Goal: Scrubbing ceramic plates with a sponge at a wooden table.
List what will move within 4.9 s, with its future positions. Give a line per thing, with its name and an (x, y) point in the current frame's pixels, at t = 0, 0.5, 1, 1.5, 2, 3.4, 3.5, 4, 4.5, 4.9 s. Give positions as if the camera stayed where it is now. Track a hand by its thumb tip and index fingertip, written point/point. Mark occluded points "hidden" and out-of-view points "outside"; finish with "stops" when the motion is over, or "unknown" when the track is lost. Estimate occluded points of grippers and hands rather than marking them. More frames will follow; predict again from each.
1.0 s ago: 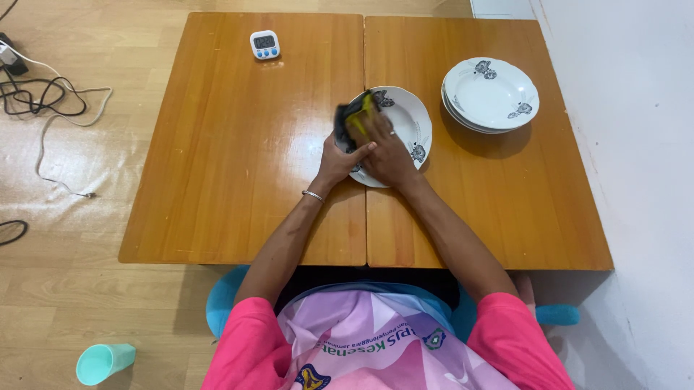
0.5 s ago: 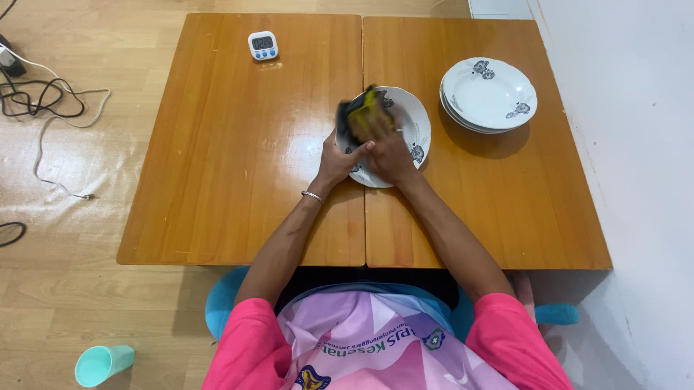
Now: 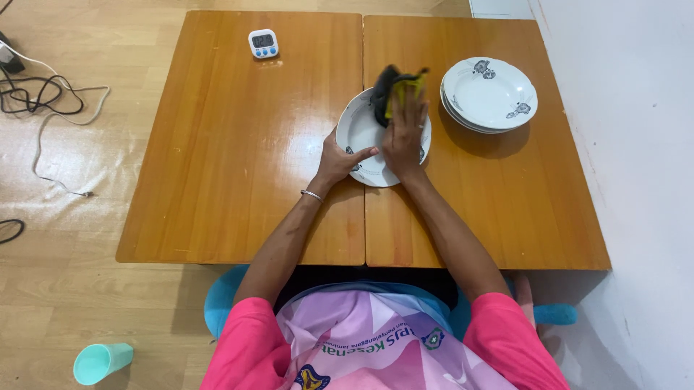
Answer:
yellow and black scrubbing sponge: (397, 94) (362, 115) (351, 122) (387, 101) (387, 103) (353, 136) (372, 119) (391, 120) (397, 121) (368, 140)
white ceramic plate with floral pattern: (383, 136) (384, 136) (383, 136) (383, 137) (384, 136) (368, 125) stops
left hand: (378, 151)/(363, 122) (375, 148)/(361, 120) (369, 146)/(360, 123) (376, 149)/(361, 120) (375, 144)/(361, 119) (345, 120)/(344, 118) stops
right hand: (391, 120)/(395, 90) (359, 144)/(352, 120) (359, 147)/(341, 128) (376, 125)/(381, 99) (378, 133)/(379, 100) (357, 159)/(348, 140) (378, 143)/(368, 125) (388, 136)/(388, 120) (393, 133)/(397, 117) (370, 156)/(366, 138)

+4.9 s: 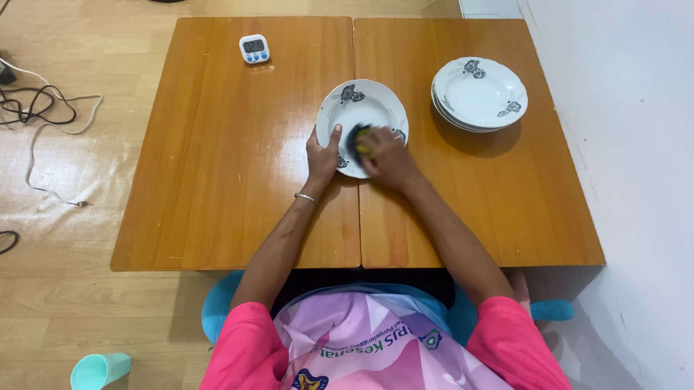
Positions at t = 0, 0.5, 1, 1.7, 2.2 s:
yellow and black scrubbing sponge: (361, 143) (347, 150) (372, 133) (350, 146) (371, 126)
right hand: (364, 159)/(359, 141) (345, 166)/(342, 148) (372, 150)/(370, 134) (356, 165)/(349, 144) (377, 147)/(369, 128)

